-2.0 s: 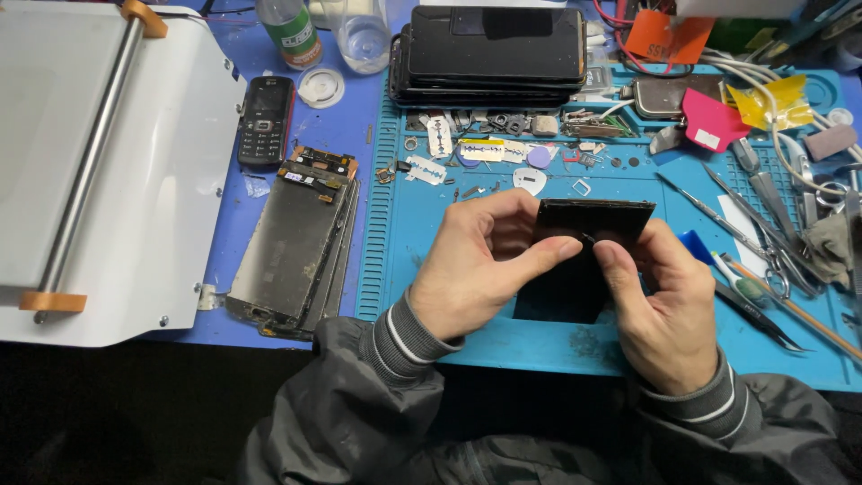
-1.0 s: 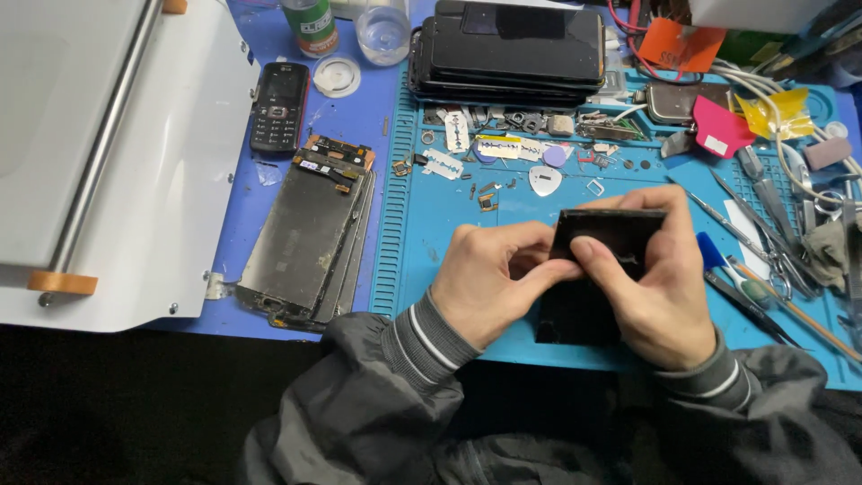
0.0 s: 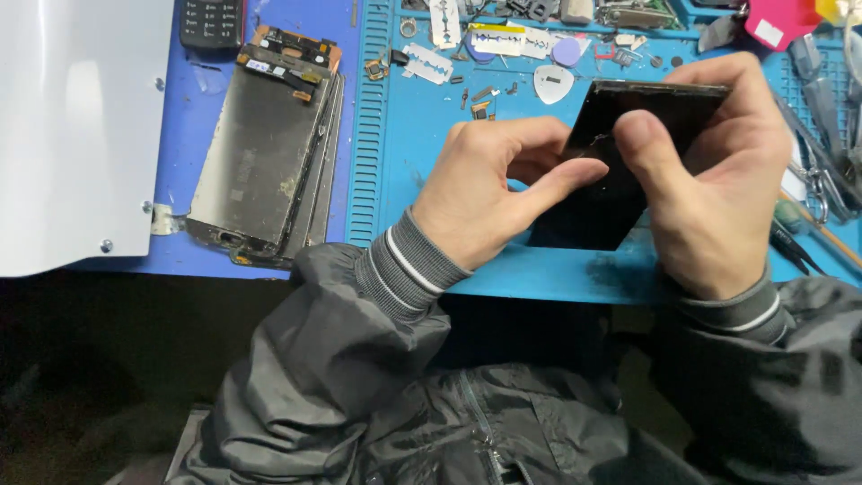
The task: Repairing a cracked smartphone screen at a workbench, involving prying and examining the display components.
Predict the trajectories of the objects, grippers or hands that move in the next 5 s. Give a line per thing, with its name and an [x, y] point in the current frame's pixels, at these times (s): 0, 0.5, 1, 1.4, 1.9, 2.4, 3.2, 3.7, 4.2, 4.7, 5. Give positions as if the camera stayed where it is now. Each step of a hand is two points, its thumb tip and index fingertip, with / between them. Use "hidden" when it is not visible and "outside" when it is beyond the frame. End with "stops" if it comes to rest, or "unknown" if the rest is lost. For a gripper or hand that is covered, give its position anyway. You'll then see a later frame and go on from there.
black smartphone display panel: [620, 164] [620, 160] [617, 163] [617, 165] [618, 166] [613, 167] [606, 168] stops
left hand: [602, 168]/[577, 181] [600, 165]/[570, 178] [599, 169]/[563, 177] [593, 175]/[563, 174] [590, 175]/[570, 172] [586, 176]/[555, 173] [588, 175]/[554, 178] [591, 177]/[550, 182] [585, 177]/[548, 179] [584, 176]/[552, 175] [586, 174]/[559, 178]
right hand: [634, 113]/[671, 95] [651, 118]/[671, 114] [635, 138]/[658, 111] [614, 142]/[650, 111] [605, 151]/[652, 123] [602, 149]/[653, 131] [614, 119]/[630, 120] [615, 121]/[616, 95] [612, 121]/[614, 103] [616, 117]/[613, 106] [611, 157]/[612, 119]

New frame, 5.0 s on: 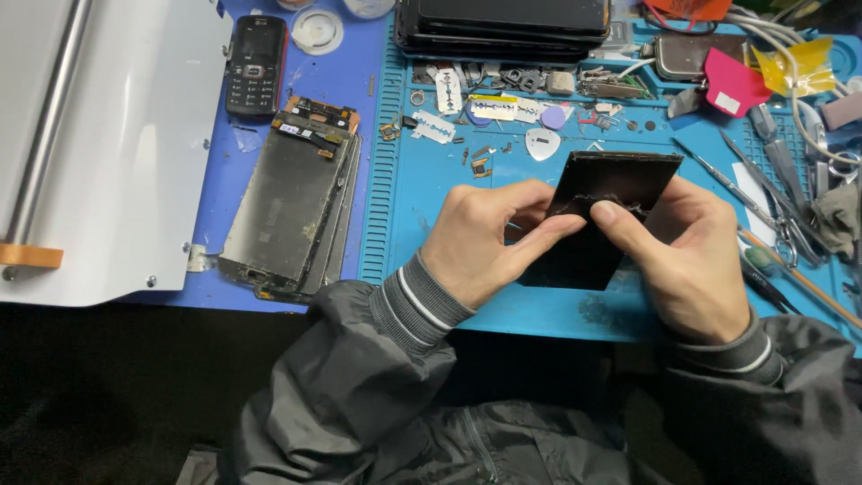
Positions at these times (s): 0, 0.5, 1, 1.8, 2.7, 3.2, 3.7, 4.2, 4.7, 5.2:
right hand: [599, 207]/[598, 176] [614, 204]/[605, 171] [623, 202]/[604, 166] [601, 196]/[594, 141] [661, 185]/[617, 143] [608, 215]/[608, 175] [604, 206]/[606, 147] [609, 201]/[604, 157] [618, 191]/[607, 172] [633, 184]/[635, 218]

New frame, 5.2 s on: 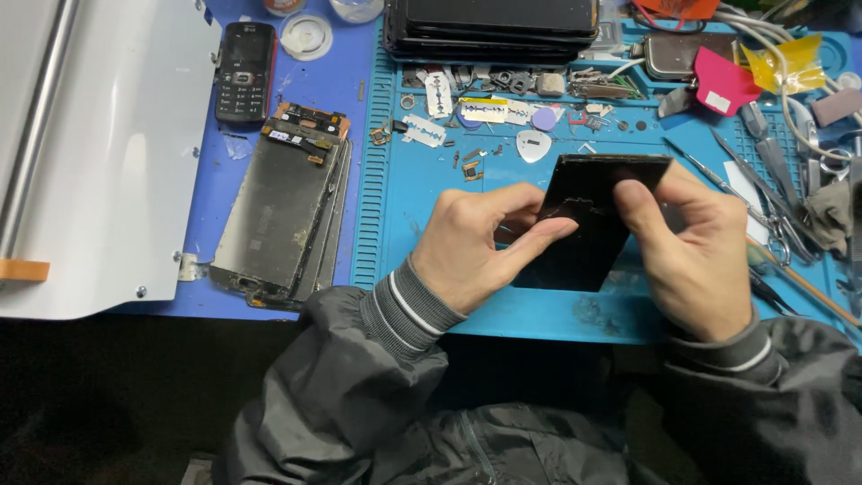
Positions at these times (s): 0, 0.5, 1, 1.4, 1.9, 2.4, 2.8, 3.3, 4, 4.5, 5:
left hand: [571, 226]/[539, 234] [570, 225]/[544, 228] [565, 214]/[548, 225] [608, 197]/[551, 206] [581, 213]/[569, 182] [579, 213]/[560, 160] [586, 204]/[566, 173] [591, 188]/[588, 187] [587, 179]/[548, 205] [600, 231]/[591, 208] [582, 224]/[590, 193]
right hand: [626, 183]/[629, 217] [607, 217]/[595, 171] [606, 206]/[601, 151] [599, 216]/[595, 163] [597, 215]/[599, 166] [597, 215]/[602, 164] [597, 215]/[597, 170] [598, 218]/[603, 165] [601, 214]/[601, 168] stops

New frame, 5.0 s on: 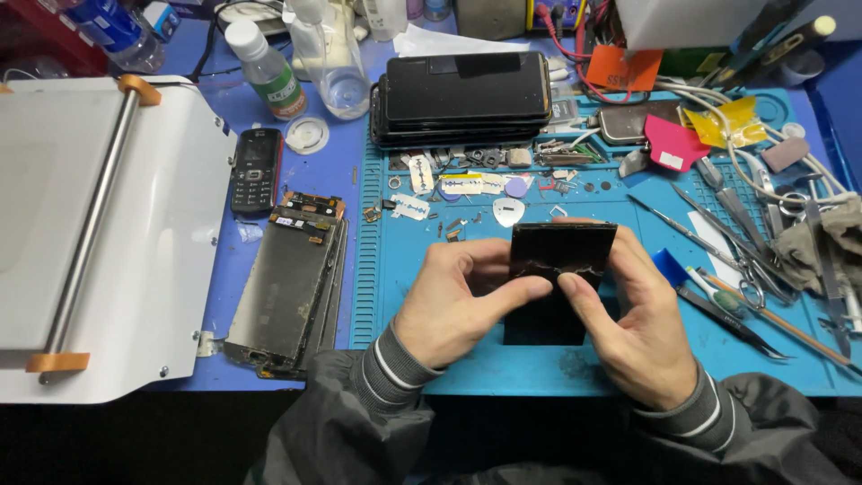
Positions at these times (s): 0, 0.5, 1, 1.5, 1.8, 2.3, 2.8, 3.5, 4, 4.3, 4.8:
left hand: [545, 286]/[551, 256] [541, 276]/[550, 260] [538, 274]/[550, 255] [539, 274]/[550, 254] [545, 252]/[545, 277] [548, 293]/[551, 258] [541, 296]/[543, 263] [556, 288]/[555, 256] [544, 291]/[545, 259] [550, 267]/[555, 242] [557, 264]/[559, 239]

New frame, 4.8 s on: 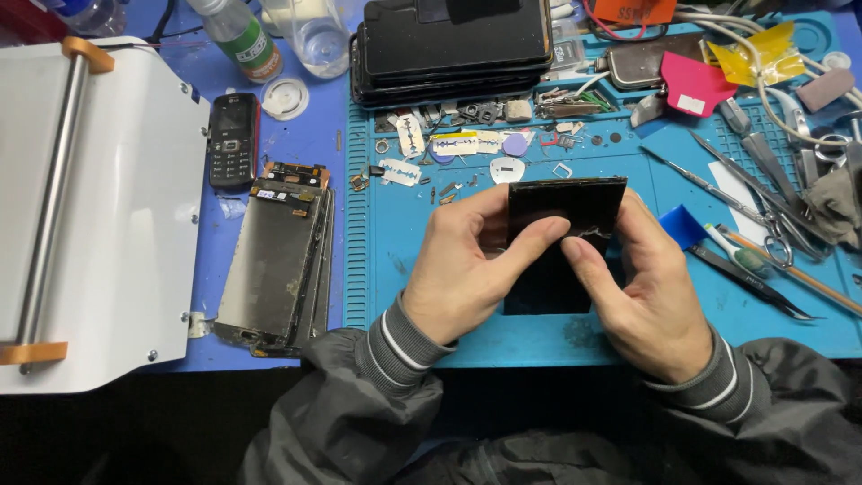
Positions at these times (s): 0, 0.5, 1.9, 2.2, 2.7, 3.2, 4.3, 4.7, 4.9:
left hand: [560, 227]/[562, 200] [532, 237]/[530, 252] [526, 228]/[521, 254] [526, 231]/[527, 249] [525, 234]/[527, 251] [526, 235]/[524, 257] [531, 238]/[523, 257] [525, 238]/[521, 249] [526, 240]/[524, 249]
right hand: [572, 241]/[563, 196] [573, 239]/[565, 199] [557, 228]/[555, 199] [585, 225]/[562, 201] [561, 243]/[555, 206] [557, 253]/[554, 212] [563, 255]/[559, 210] [562, 241]/[554, 191] [567, 253]/[559, 206]

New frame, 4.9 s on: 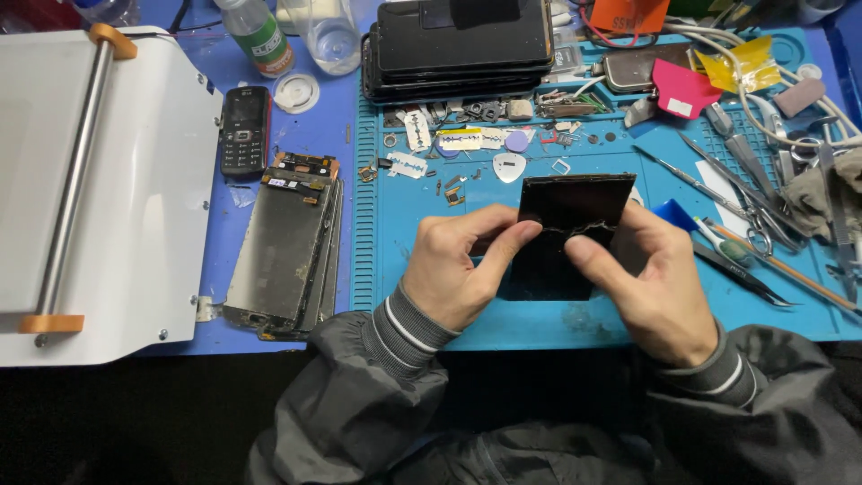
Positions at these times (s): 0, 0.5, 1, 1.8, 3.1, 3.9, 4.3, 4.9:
black smartphone display panel: [562, 237] [561, 239] [563, 239] [561, 236] [559, 238] [565, 239] [570, 258] [564, 226]
right hand: [572, 243]/[563, 198] [562, 239]/[558, 196] [562, 234]/[561, 181] [561, 219]/[557, 202] [572, 231]/[561, 194] [580, 227]/[569, 201] [583, 239]/[569, 210] [571, 221]/[581, 207]

